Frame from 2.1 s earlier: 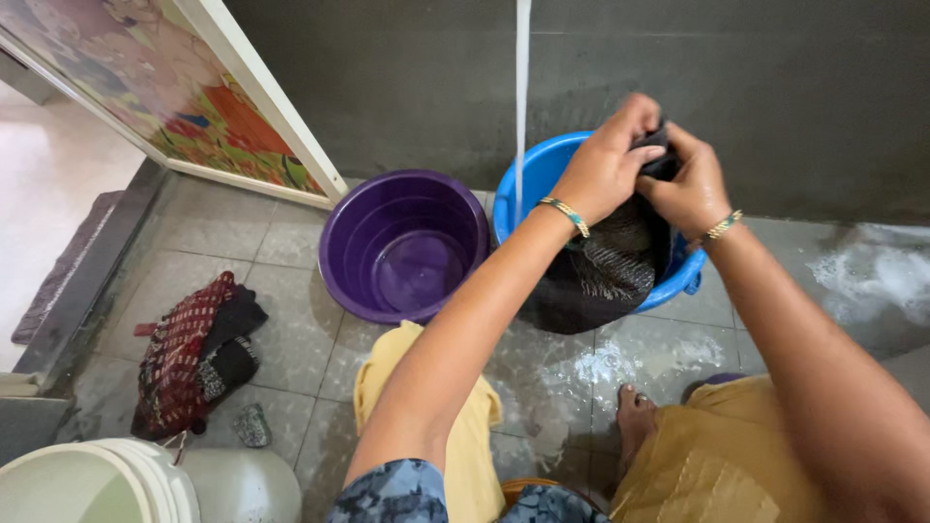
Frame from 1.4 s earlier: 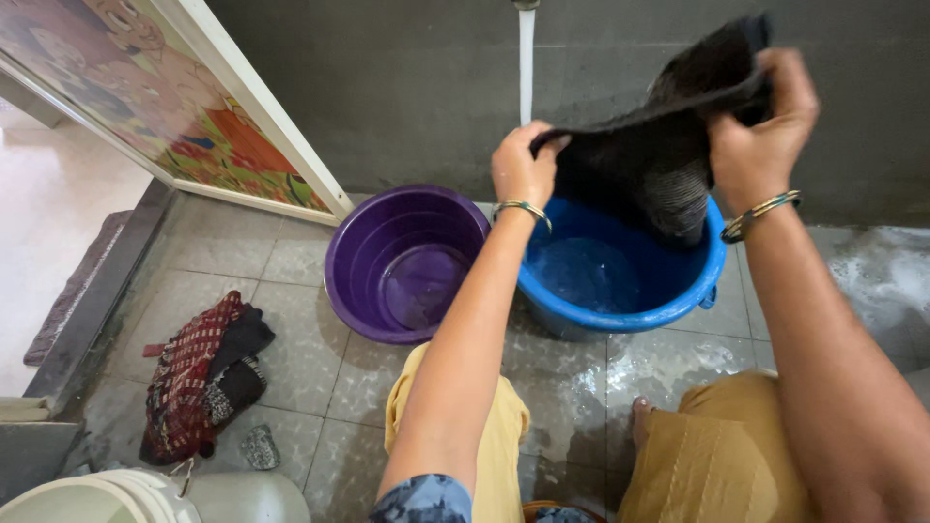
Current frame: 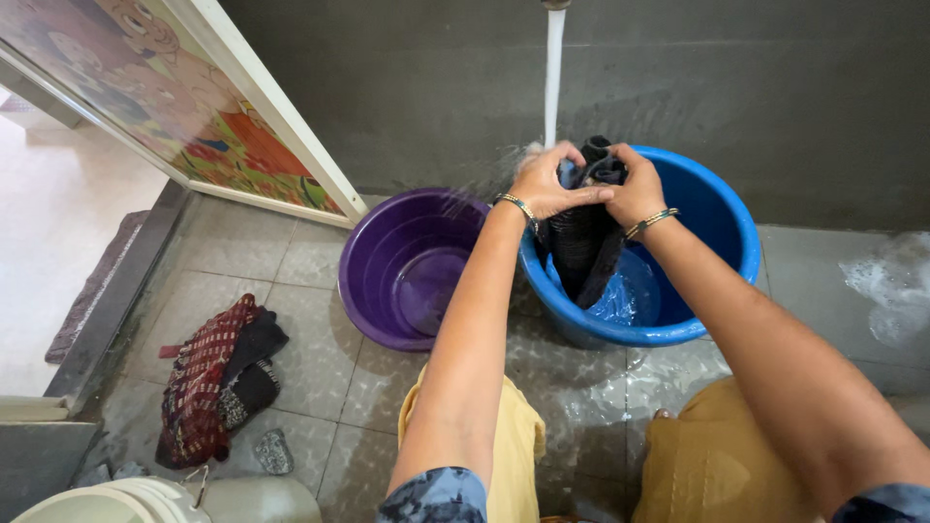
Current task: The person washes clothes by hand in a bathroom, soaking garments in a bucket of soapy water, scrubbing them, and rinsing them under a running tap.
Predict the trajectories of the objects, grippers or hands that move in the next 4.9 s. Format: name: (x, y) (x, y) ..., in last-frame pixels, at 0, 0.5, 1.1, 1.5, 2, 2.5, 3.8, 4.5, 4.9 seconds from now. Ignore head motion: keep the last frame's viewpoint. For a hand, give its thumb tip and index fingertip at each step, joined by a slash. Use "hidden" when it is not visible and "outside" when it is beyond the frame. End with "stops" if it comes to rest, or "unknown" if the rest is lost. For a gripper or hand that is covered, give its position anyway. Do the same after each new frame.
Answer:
black garment with pale woven pattern: (584, 232) (581, 220) (593, 209) (590, 225) (562, 244) (549, 237) (532, 215) (539, 235) (569, 280)
blue plastic bucket: (639, 247) (639, 247) (639, 247) (639, 247) (639, 247) (639, 247) (620, 240) (599, 243) (594, 245)
left hand: (603, 200)/(577, 166) (535, 159)/(549, 127) (577, 137)/(570, 142) (555, 161)/(578, 143) (537, 158)/(543, 149) (549, 163)/(545, 149) (510, 226)/(490, 220) (504, 238)/(478, 218) (519, 265)/(514, 206)
right hand: (587, 187)/(596, 160) (603, 192)/(584, 171) (634, 143)/(629, 130) (605, 178)/(595, 147) (545, 243)/(558, 162) (526, 219)/(558, 157) (515, 187)/(541, 169) (533, 219)/(547, 188) (581, 305)/(557, 261)

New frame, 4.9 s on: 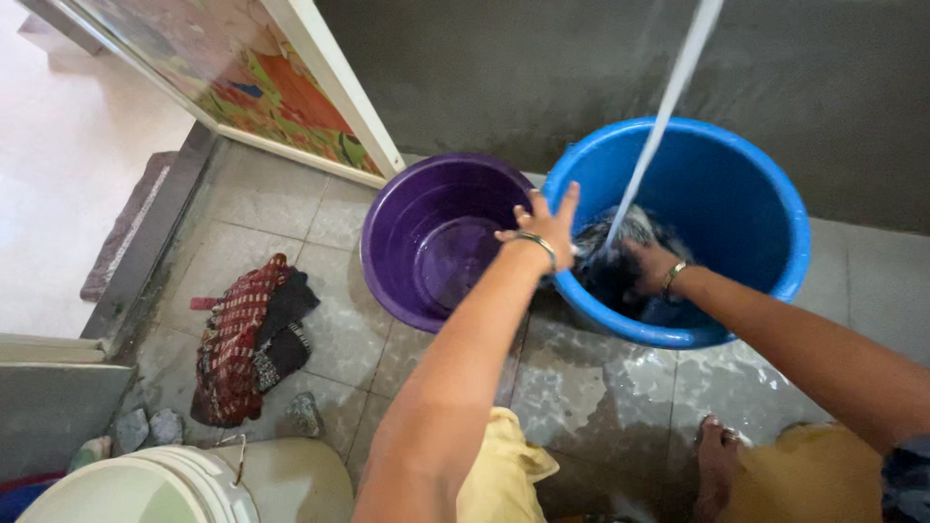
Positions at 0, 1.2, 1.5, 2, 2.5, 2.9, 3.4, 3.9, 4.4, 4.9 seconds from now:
black garment with pale woven pattern: (622, 264) (649, 298) (687, 243) (631, 288) (628, 260) (628, 275) (665, 235) (643, 256) (637, 279) (639, 265)
left hand: (572, 253)/(572, 181) (583, 243)/(583, 200) (578, 240)/(580, 201) (582, 238)/(582, 204) (583, 239)/(582, 220) (581, 234)/(581, 213) (577, 233)/(577, 212) (580, 240)/(583, 220) (574, 235)/(575, 215) (577, 238)/(580, 213)
right hand: (633, 294)/(610, 242) (639, 297)/(622, 274) (738, 223)/(689, 202) (653, 307)/(624, 283) (617, 304)/(591, 286) (633, 312)/(590, 295) (668, 201)/(651, 167) (604, 290)/(598, 265) (589, 321)/(590, 292) (669, 233)/(653, 216)

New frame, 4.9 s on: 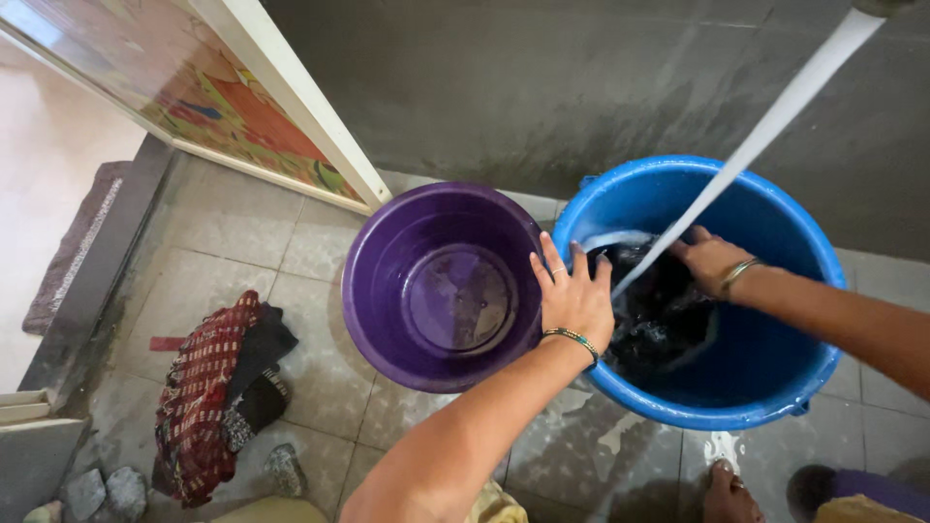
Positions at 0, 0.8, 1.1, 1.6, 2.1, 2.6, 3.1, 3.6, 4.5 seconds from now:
black garment with pale woven pattern: (654, 302) (640, 315) (632, 318) (786, 250) (785, 298) (755, 264) (773, 312) (777, 319) (774, 280)
left hand: (598, 289)/(599, 258) (586, 296)/(585, 269) (617, 274)/(600, 247) (787, 271)/(754, 204) (735, 232)/(720, 216) (751, 221)/(751, 197) (709, 240)/(720, 221) (734, 222)/(718, 212) (668, 201)/(664, 186)
right hand: (688, 269)/(669, 249) (582, 326)/(577, 306) (624, 310)/(613, 285) (885, 234)/(886, 161) (895, 212)/(890, 192) (780, 270)/(826, 159) (787, 254)/(817, 226) (844, 273)/(876, 194) (832, 246)/(839, 205)

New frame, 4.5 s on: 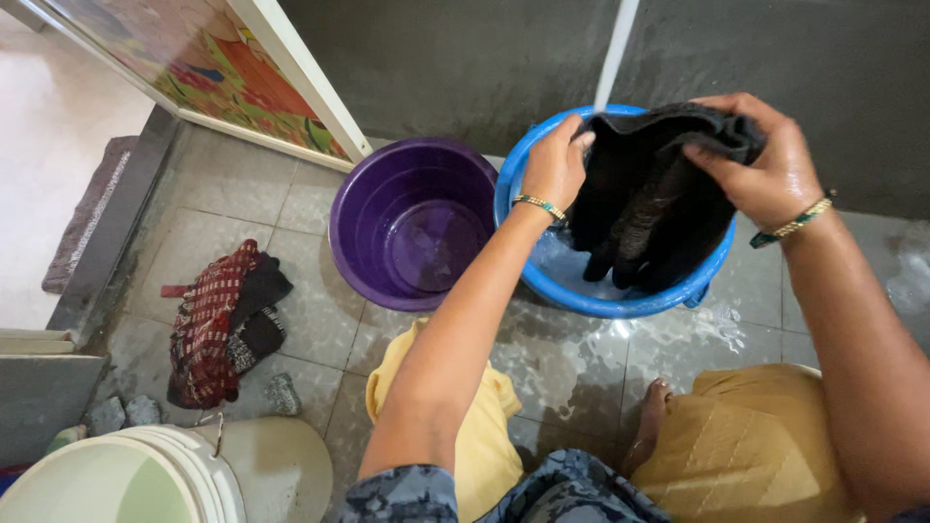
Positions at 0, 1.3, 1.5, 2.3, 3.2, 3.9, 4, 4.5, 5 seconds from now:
black garment with pale woven pattern: (657, 189) (587, 252) (604, 249) (607, 216) (611, 151) (379, 154) (386, 155) (457, 179) (466, 162)
left hand: (589, 138)/(585, 127) (533, 238)/(539, 194) (532, 237)/(538, 195) (586, 242)/(566, 145) (625, 140)/(574, 71) (394, 124)/(310, 85) (395, 136)/(328, 97) (484, 177)/(415, 127) (494, 188)/(470, 126)
right hand: (679, 151)/(685, 123) (549, 274)/(546, 249) (542, 286)/(533, 269) (614, 199)/(604, 177) (711, 140)/(842, 25) (585, 325)/(572, 279) (585, 322)/(577, 285) (589, 334)/(575, 300) (598, 339)/(594, 302)

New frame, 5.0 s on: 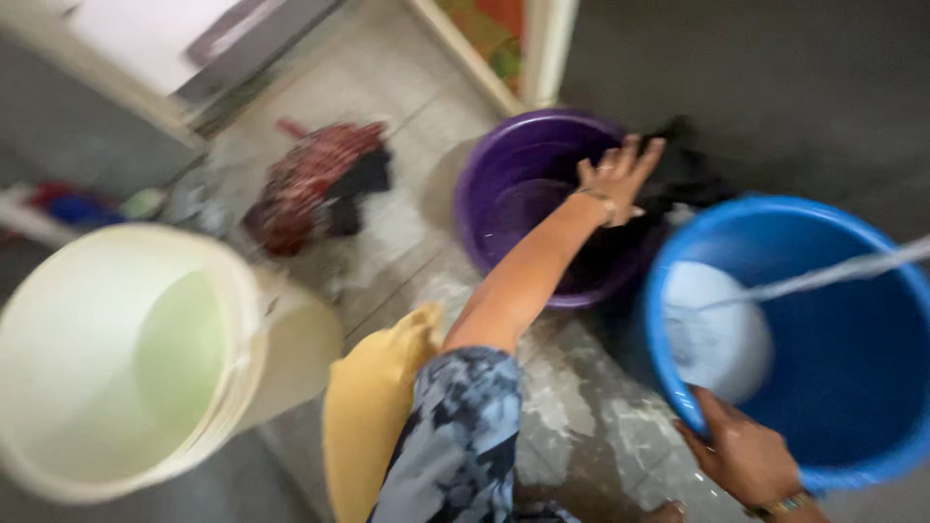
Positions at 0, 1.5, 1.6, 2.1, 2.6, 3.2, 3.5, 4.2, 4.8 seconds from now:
red patterned garment: (308, 182) outside (736, 88) (772, 333) (689, 326) (702, 328) (689, 349) outside outside
left hand: (640, 214)/(658, 140) outside outside (799, 288)/(893, 245) (664, 262)/(696, 214) (666, 272)/(691, 222) (676, 284)/(707, 236) (825, 321)/(847, 265) (858, 268)/(858, 257)
right hand: (677, 426)/(691, 387) (702, 366)/(744, 290) (771, 337)/(867, 261) (843, 320)/(836, 295) (674, 311)/(683, 289) (630, 338)/(637, 329) (642, 330)/(650, 321) outside (914, 326)/outside

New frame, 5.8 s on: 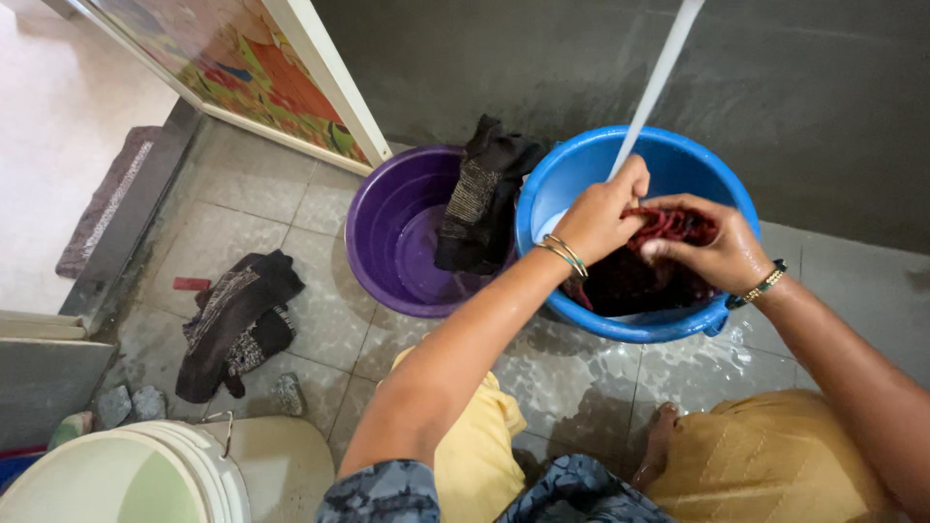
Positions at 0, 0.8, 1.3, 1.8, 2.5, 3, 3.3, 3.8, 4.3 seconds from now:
red patterned garment: (654, 254) (607, 252) (580, 295) (583, 252) (593, 117) (415, 166) (425, 199) (424, 191) (424, 191)
left hand: (644, 215)/(642, 191) (593, 224)/(582, 185) (547, 287)/(564, 247) (524, 247)/(537, 207) (615, 155)/(499, 53) (444, 141)/(306, 96) (439, 152)/(338, 96) (404, 142)/(384, 106) (265, 337)/(211, 339)
right hand: (650, 253)/(648, 210) (596, 248)/(599, 218) (544, 300)/(529, 251) (572, 293)/(564, 278) (612, 98)/(627, 75) (570, 317)/(572, 266) (549, 327)/(556, 283) (554, 337)/(568, 301) (606, 348)/(618, 312)

